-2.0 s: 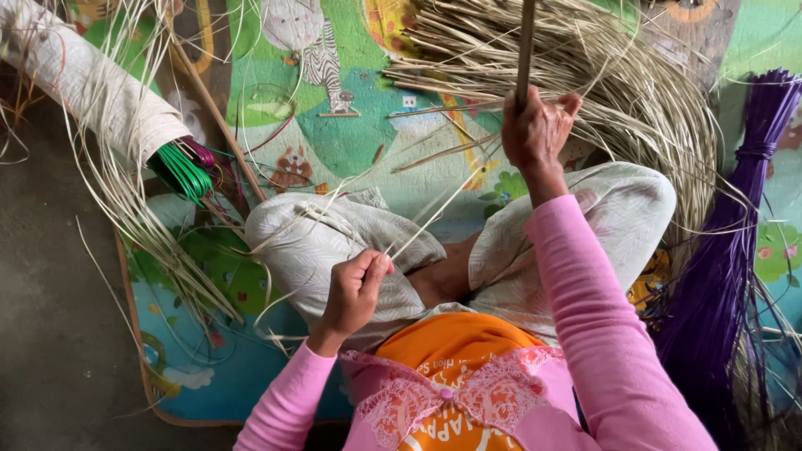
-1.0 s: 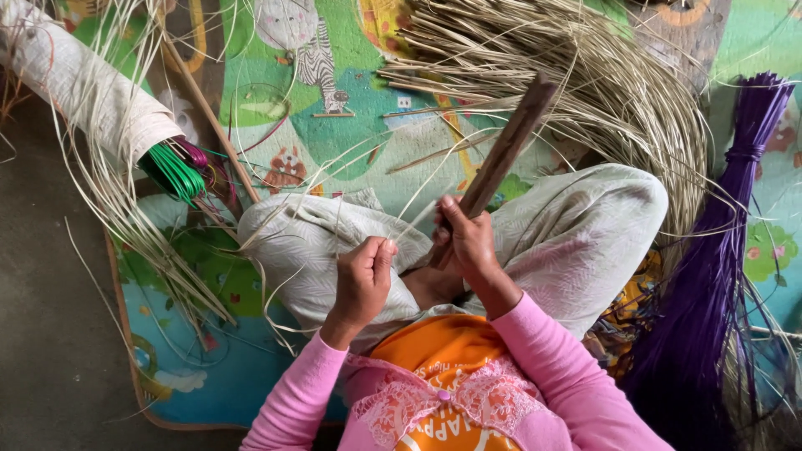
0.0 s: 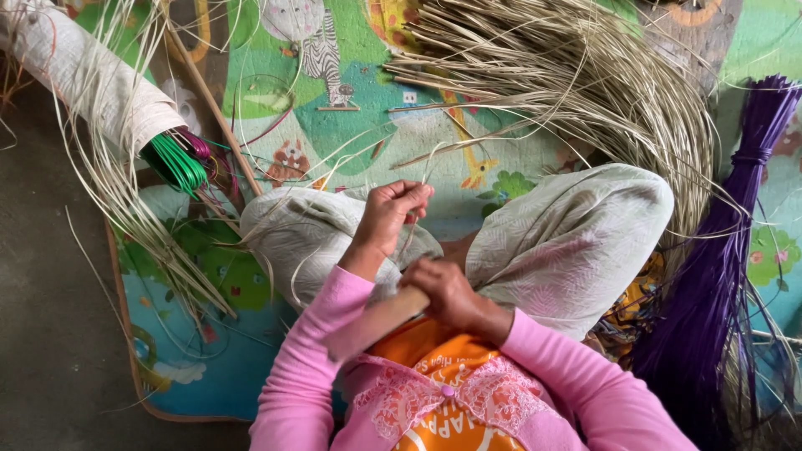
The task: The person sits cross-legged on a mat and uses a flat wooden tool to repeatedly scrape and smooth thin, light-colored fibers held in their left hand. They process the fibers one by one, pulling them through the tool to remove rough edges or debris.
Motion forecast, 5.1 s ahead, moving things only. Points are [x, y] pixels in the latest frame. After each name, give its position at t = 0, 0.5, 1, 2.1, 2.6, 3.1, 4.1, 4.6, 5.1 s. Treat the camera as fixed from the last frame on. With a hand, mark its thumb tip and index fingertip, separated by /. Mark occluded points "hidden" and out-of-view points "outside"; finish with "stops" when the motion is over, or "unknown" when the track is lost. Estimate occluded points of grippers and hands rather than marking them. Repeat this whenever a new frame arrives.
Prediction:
flat wooden scraping tool: [391, 316] [437, 319] [539, 165] [581, 129] [594, 133] [713, 129] [409, 165] [363, 195] [431, 109]
few thin pale fiber strands: [411, 229] [355, 129] [380, 151] [445, 201] [448, 206] [480, 187] [408, 244] [386, 249] [405, 240]
left hand: [430, 186]/[431, 194] [346, 129]/[350, 133] [388, 170]/[396, 173] [390, 234]/[395, 236] [388, 238]/[390, 247] [358, 231]/[358, 241] [410, 238]/[404, 251] [387, 254]/[386, 266] [376, 286]/[364, 306]
right hand: [414, 297]/[402, 285] [470, 318]/[455, 310] [480, 221]/[483, 201] [516, 148]/[514, 157] [529, 148]/[523, 154] [700, 92]/[682, 97] [411, 218]/[423, 232] [387, 233]/[401, 239] [433, 152]/[442, 166]

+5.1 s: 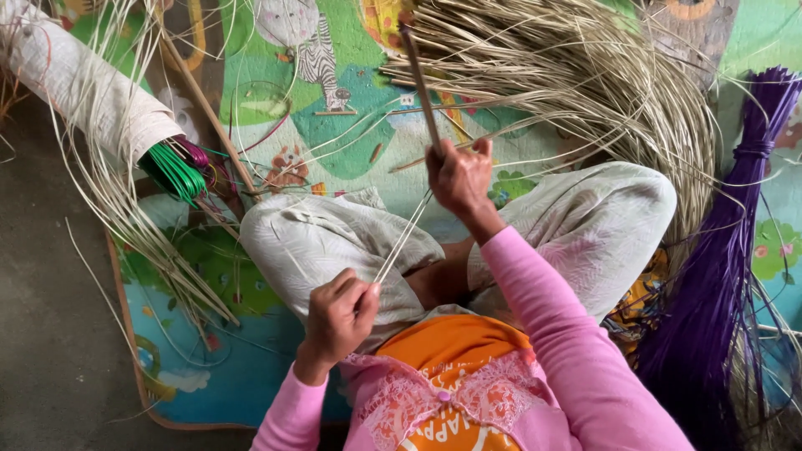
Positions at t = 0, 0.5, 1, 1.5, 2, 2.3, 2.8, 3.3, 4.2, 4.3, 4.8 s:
flat wooden scraping tool: [426, 106] [467, 89] [409, 132] [385, 149] [402, 148] [466, 92] [360, 194] [363, 165] [369, 177] [373, 167] [366, 173]
few thin pale fiber strands: [403, 238] [418, 191] [414, 241] [408, 239] [418, 237] [429, 228] [384, 269] [396, 254] [384, 249] [389, 252] [388, 253]
left hand: [375, 285]/[365, 305] [289, 249]/[260, 229] [423, 223]/[411, 239] [401, 247]/[396, 253] [417, 249]/[402, 266] [405, 286]/[390, 311] [391, 261]/[381, 278] [393, 281]/[379, 297] [386, 255]/[380, 252] [393, 258]/[384, 265] [397, 255]/[392, 269]
right hand: [430, 149]/[439, 163] [450, 136]/[458, 153] [408, 182]/[430, 197] [401, 201]/[420, 209] [415, 188]/[425, 201] [459, 134]/[468, 150] [381, 234]/[392, 242] [386, 206]/[397, 211] [387, 221]/[401, 228] stops

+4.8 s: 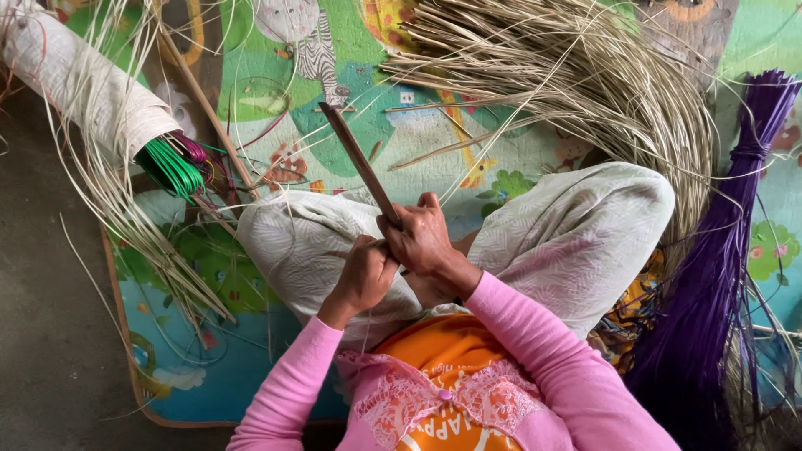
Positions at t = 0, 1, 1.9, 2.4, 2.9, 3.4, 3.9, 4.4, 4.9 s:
flat wooden scraping tool: [367, 173] [357, 202] [400, 138] [384, 153] [380, 170] [394, 159] [445, 93] [499, 96] [405, 184]
few thin pale fiber strands: [388, 253] [391, 274] [401, 268] [388, 247] [405, 266] [412, 245] [425, 241] [402, 242] [387, 333]
left hand: [397, 255]/[391, 269] [397, 279]/[384, 297] [388, 326]/[364, 345] [375, 263]/[365, 231] [401, 249]/[398, 255] [414, 254]/[402, 268] [404, 308]/[392, 326] [357, 291]/[348, 318] [385, 280]/[372, 299]
right hand: [383, 220]/[397, 229] [376, 248]/[388, 264] [409, 171]/[419, 183] [406, 194]/[418, 199] [406, 219]/[412, 216] [404, 203]/[417, 209] [448, 133]/[455, 145] [478, 125]/[470, 145] [394, 222]/[394, 198]

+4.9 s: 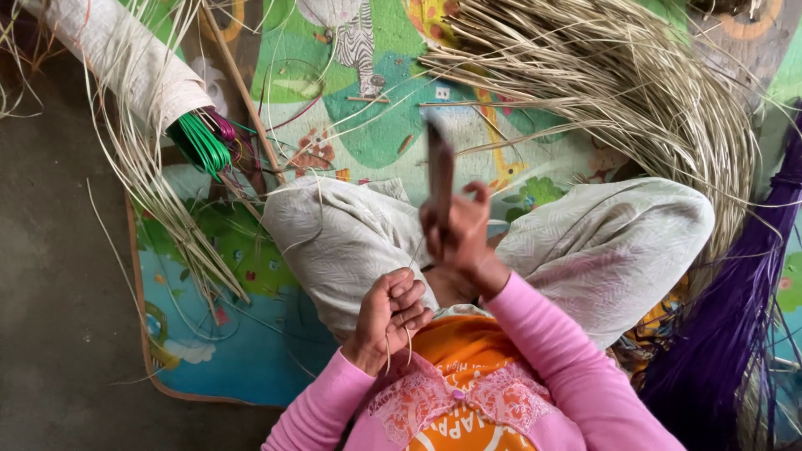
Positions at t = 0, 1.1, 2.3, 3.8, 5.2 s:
flat wooden scraping tool: [440, 182] [398, 172] [562, 96] [317, 179] [373, 129]
few thin pale fiber strands: [407, 328] [423, 270] [355, 123] [371, 232] [386, 243]
left hand: [408, 275]/[394, 293] [419, 277]/[410, 294] [231, 171]/[234, 171] [370, 230]/[365, 241] [367, 286]/[351, 308]
right hand: [425, 218]/[427, 194] [418, 221]/[427, 222] [521, 131]/[513, 135] [371, 220]/[379, 218] [401, 204]/[390, 205]

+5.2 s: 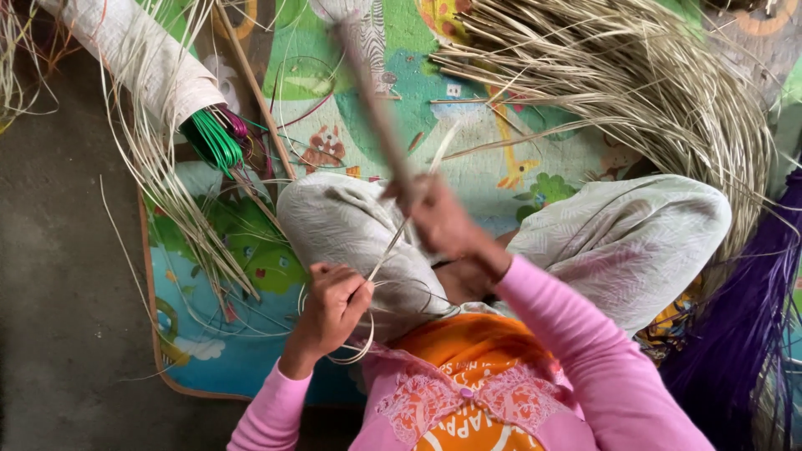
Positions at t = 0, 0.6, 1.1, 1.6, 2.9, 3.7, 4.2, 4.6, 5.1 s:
flat wooden scraping tool: [381, 129] [301, 229] [446, 89] [445, 102] [513, 76] [441, 95] [521, 84] [380, 158] [418, 110]
few thin pale fiber strands: [392, 242] [373, 284] [412, 256] [384, 227] [423, 220] [421, 249] [404, 239] [394, 251] [408, 252]
left hand: [373, 285]/[357, 306] [377, 286]/[368, 304] [372, 328]/[352, 351] [320, 259]/[312, 239] [385, 272]/[386, 278] [399, 291]/[392, 306] [374, 271]/[376, 281] [395, 250]/[395, 258] [394, 291]/[383, 305]
right hand: [408, 203]/[396, 204] [357, 259]/[369, 254] [453, 145]/[462, 161] [457, 168]/[462, 179] [489, 129]/[494, 140] [448, 154]/[452, 169] [493, 129]/[496, 137] [396, 233]/[397, 237] [426, 170]/[432, 178]

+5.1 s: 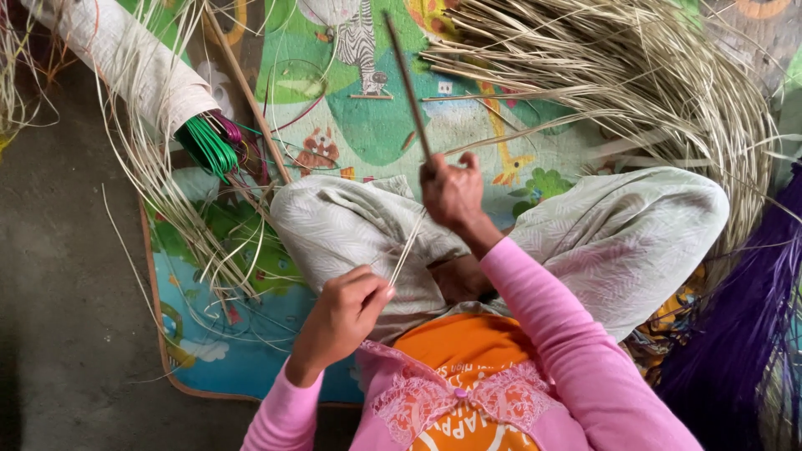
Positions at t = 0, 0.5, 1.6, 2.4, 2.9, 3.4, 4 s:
flat wooden scraping tool: [414, 106] [485, 87] [509, 73] [365, 146] [468, 100] [501, 73] [447, 99]
few thin pale fiber strands: [407, 251] [376, 185] [443, 229] [390, 235] [421, 257] [436, 198] [442, 207]
left hand: [392, 290]/[382, 304] [293, 231]/[267, 208] [406, 282]/[405, 306] [394, 248]/[392, 255] [391, 323]/[385, 344] [321, 184]/[282, 143] [441, 209]/[442, 212]
right hand: [424, 167]/[430, 175] [476, 143]/[483, 153] [497, 123]/[501, 137] [387, 223]/[396, 222] [461, 147]/[457, 155] [488, 139]/[490, 150] [454, 165]/[461, 177]

